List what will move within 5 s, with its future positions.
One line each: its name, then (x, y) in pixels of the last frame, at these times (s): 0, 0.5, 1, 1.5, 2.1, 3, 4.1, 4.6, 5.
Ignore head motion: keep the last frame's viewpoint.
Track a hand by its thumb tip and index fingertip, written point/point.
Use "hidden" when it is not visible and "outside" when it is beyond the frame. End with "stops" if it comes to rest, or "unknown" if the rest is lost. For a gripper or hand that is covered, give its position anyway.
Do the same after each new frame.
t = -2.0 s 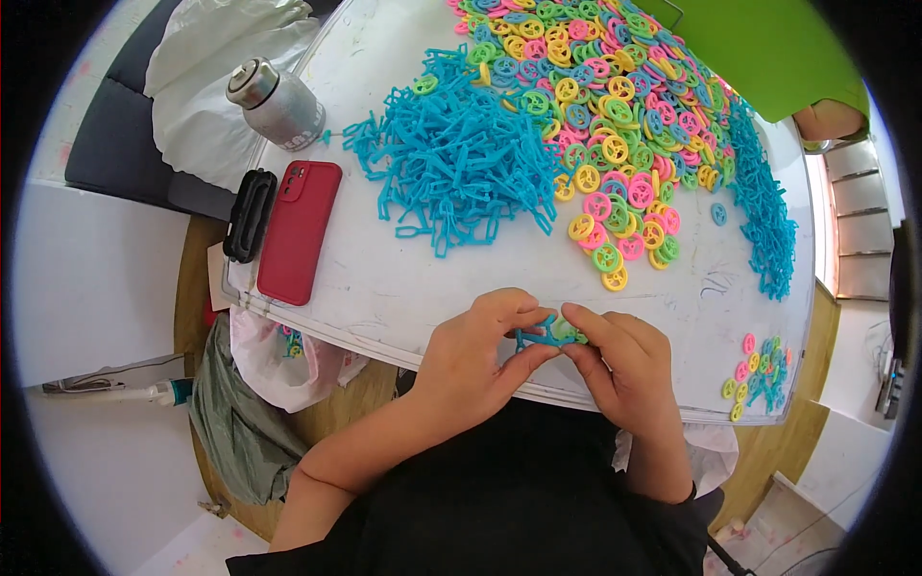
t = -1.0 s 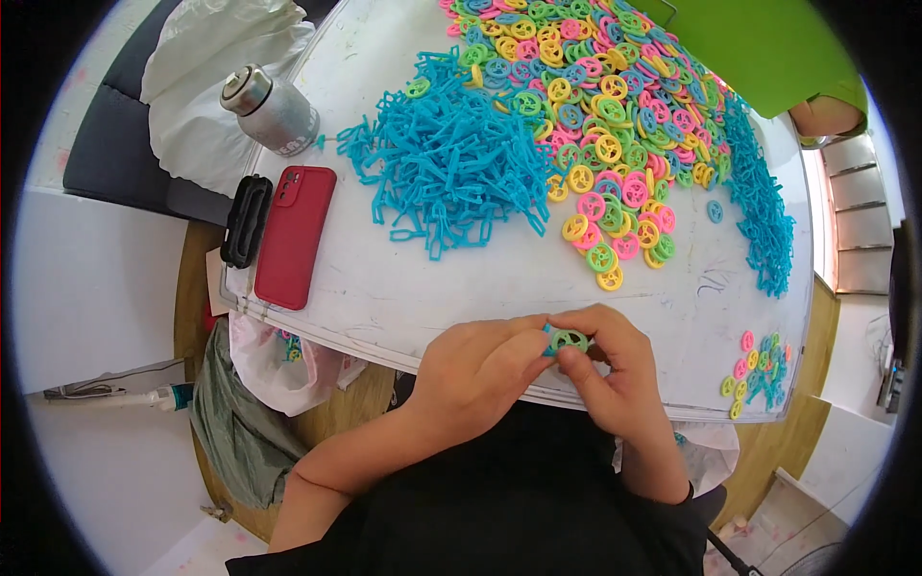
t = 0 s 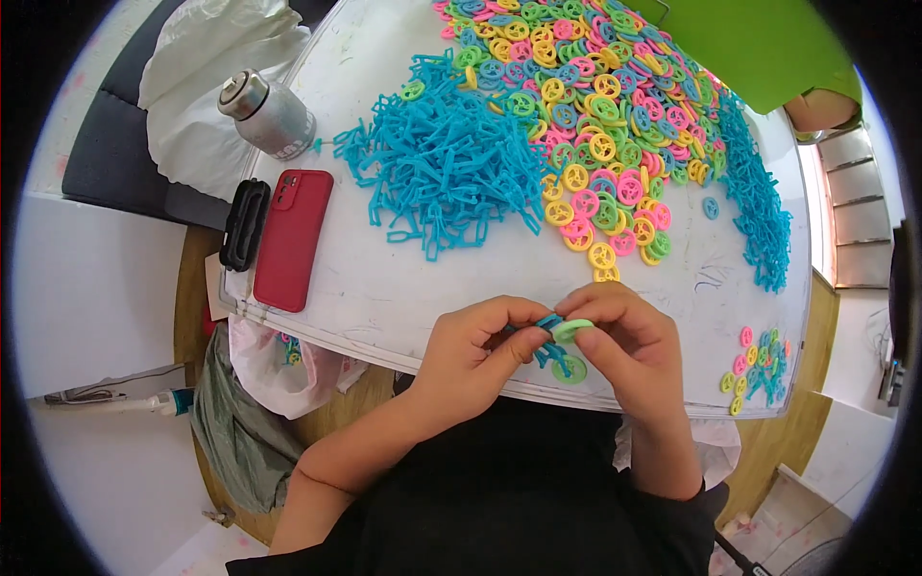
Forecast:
blue plastic toy bicycle frame: (546, 340) (562, 339) (547, 358) (543, 362) (235, 348) hidden hidden hidden hidden
green plastic wheel: (569, 370) (571, 352) (549, 376) (543, 377) (239, 359) hidden hidden hidden hidden
green plastic wheel: (572, 330) (576, 321) (565, 337) (560, 347) (240, 336) hidden hidden hidden hidden
blue plastic toy bicycle frame: hidden hidden hidden hidden hidden hidden (565, 333) (567, 346) (556, 357)
yellow plastic wheel: (606, 275) (606, 275) (606, 275) (606, 275) (606, 275) (606, 298) (615, 307) (597, 321) (596, 327)
left hand: (539, 337)/(548, 319) (547, 350)/(551, 332) (539, 355)/(532, 342) (538, 353)/(531, 341) (231, 342)/(230, 335) (441, 193)/(457, 158) (569, 328)/(563, 320) (571, 344)/(562, 334) (566, 335)/(558, 330)
right hand: (581, 332)/(577, 315) (576, 320)/(573, 311) (561, 357)/(560, 310) (563, 366)/(553, 329) (633, 303)/(641, 268) (611, 305)/(613, 291) (611, 303)/(604, 300) (601, 321)/(601, 289) (589, 348)/(588, 298)

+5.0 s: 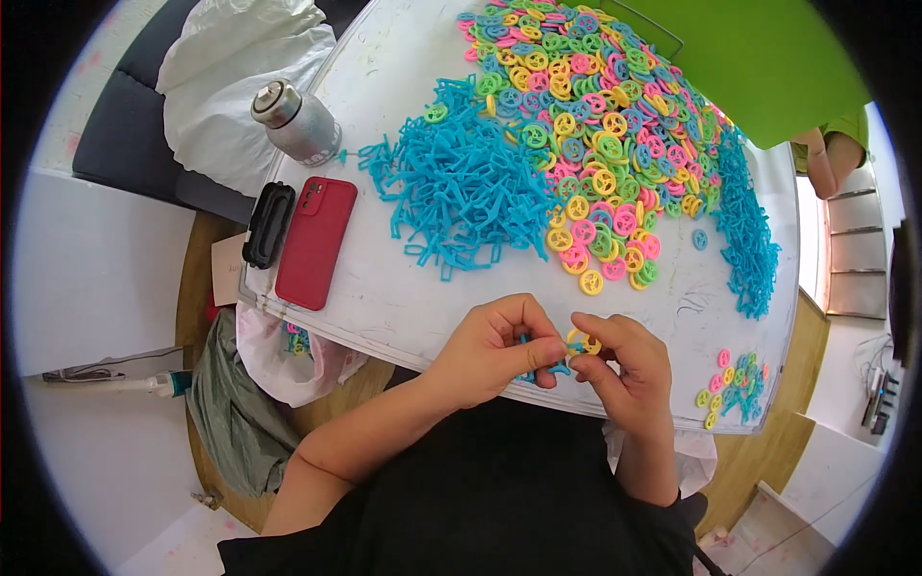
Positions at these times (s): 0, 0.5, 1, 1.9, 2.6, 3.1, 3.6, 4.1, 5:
blue plastic toy bicycle frame: (547, 366) (548, 354) (520, 337) (540, 339) (557, 347) (552, 360) (480, 354) hidden hidden
yellow plastic wheel: (582, 344) (584, 344) (538, 361) (555, 376) (553, 364) (548, 376) hidden hidden hidden
yellow plastic wheel: (591, 282) (591, 282) (591, 282) (578, 329) (574, 332) (572, 343) (494, 351) hidden hidden
left hand: (557, 348)/(550, 343) (556, 357)/(548, 343) (515, 324)/(524, 303) (541, 331)/(551, 318) (546, 348)/(546, 336) (543, 354)/(545, 339) (441, 351)/(444, 341) (253, 323)/(246, 324) (445, 297)/(449, 291)
right hand: (576, 360)/(578, 318) (576, 359)/(573, 326) (570, 357)/(568, 338) (581, 332)/(574, 319) (580, 322)/(575, 309) (568, 356)/(570, 319) (567, 354)/(564, 301) (552, 350)/(546, 320) (573, 270)/(588, 253)

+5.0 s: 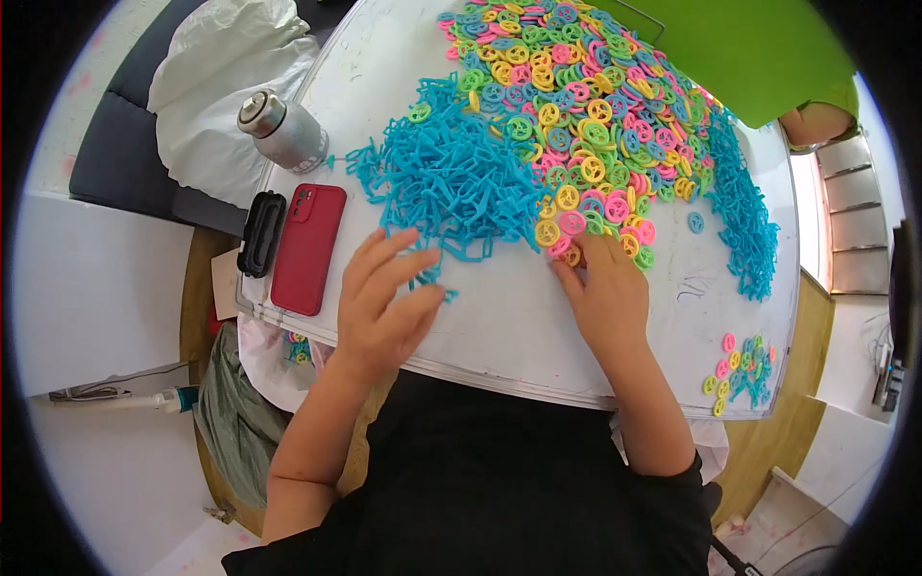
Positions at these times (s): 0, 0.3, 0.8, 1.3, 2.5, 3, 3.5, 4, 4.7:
blue plastic toy bicycle frame: (431, 281) (516, 320) (551, 314) (549, 324) (529, 357) (505, 328) (535, 331) (546, 331) (531, 350)
yellow plastic wheel: (572, 255) (587, 305) (577, 317) (572, 311) (543, 350) (524, 353) (556, 354) (552, 340) (531, 367)
yellow plastic wheel: (547, 232) (547, 232) (547, 232) (547, 232) (547, 232) (546, 281) (563, 316) (561, 309) (551, 338)
left hand: (437, 295)/(439, 288) (499, 340)/(511, 322) (540, 334)/(549, 310) (542, 339)/(546, 312) (514, 353)/(534, 334) (506, 325)/(510, 308) (529, 332)/(534, 313) (531, 337)/(537, 320) (532, 347)/(531, 332)
right hand: (567, 261)/(581, 243) (582, 307)/(587, 290) (584, 310)/(572, 309) (573, 304)/(572, 304) (565, 289)/(561, 263) (555, 301)/(554, 274) (569, 318)/(561, 309) (563, 305)/(557, 297) (548, 353)/(547, 310)

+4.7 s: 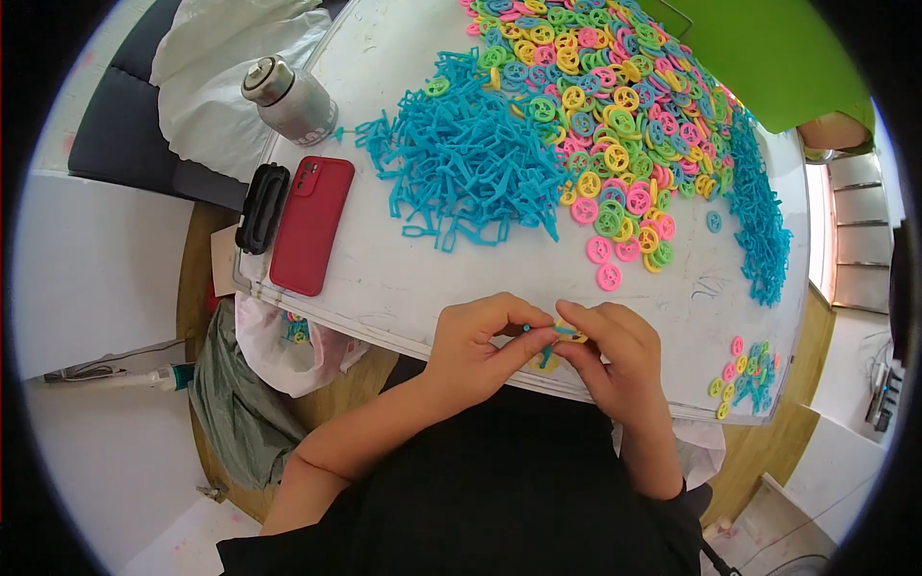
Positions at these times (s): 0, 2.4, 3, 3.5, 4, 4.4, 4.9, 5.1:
blue plastic toy bicycle frame: hidden (559, 313) (551, 324) (542, 329) (559, 330) (542, 337) (537, 319) (535, 316)
pink plastic wheel: (608, 276) (583, 316) (581, 314) (575, 328) (579, 331) (560, 351) (557, 342) (552, 346)
pink plastic wheel: (598, 249) (598, 249) (598, 249) (598, 249) (598, 249) (598, 249) (574, 274) (577, 275)
left hand: (545, 339)/(545, 323) (552, 330)/(561, 307) (547, 336)/(553, 300) (545, 342)/(536, 295) (555, 352)/(554, 318) (528, 336)/(552, 313) (531, 320)/(537, 300) (532, 314)/(538, 294)
right hand: (561, 346)/(564, 300) (585, 311)/(581, 307) (581, 307)/(579, 289) (574, 338)/(566, 303) (576, 334)/(567, 310) (600, 282)/(606, 256) (576, 291)/(583, 265) (587, 290)/(584, 265)

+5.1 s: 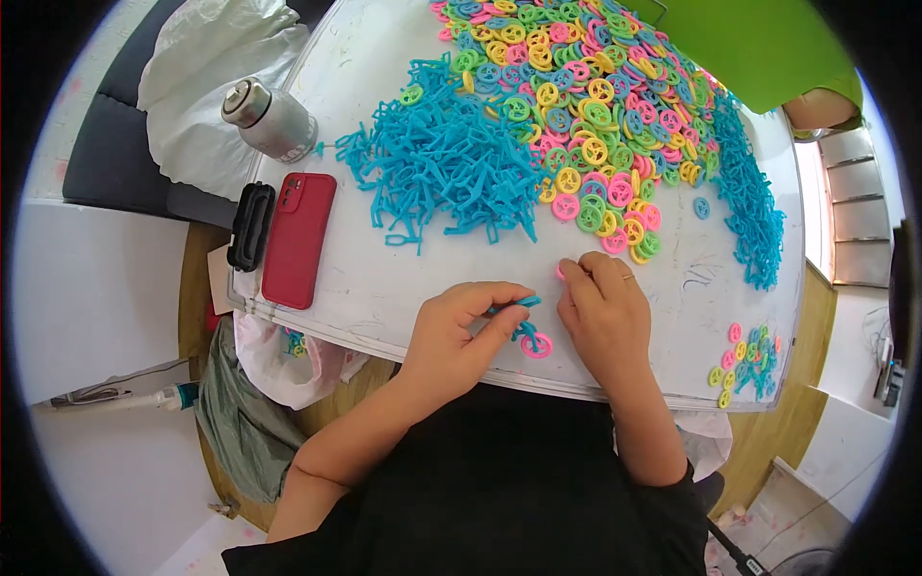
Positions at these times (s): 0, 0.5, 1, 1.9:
blue plastic toy bicycle frame: (521, 317) (536, 322) (551, 326) (513, 322)
pink plastic wheel: (536, 346) (557, 350) (547, 342) (519, 344)
pink plastic wheel: (560, 272) (560, 304) (559, 306) (532, 305)
left hand: (519, 315)/(524, 295) (530, 321)/(536, 302) (537, 334)/(540, 325) (498, 302)/(493, 292)
right hand: (575, 287)/(569, 262) (562, 299)/(558, 295) (565, 298)/(559, 298) (562, 342)/(557, 314)

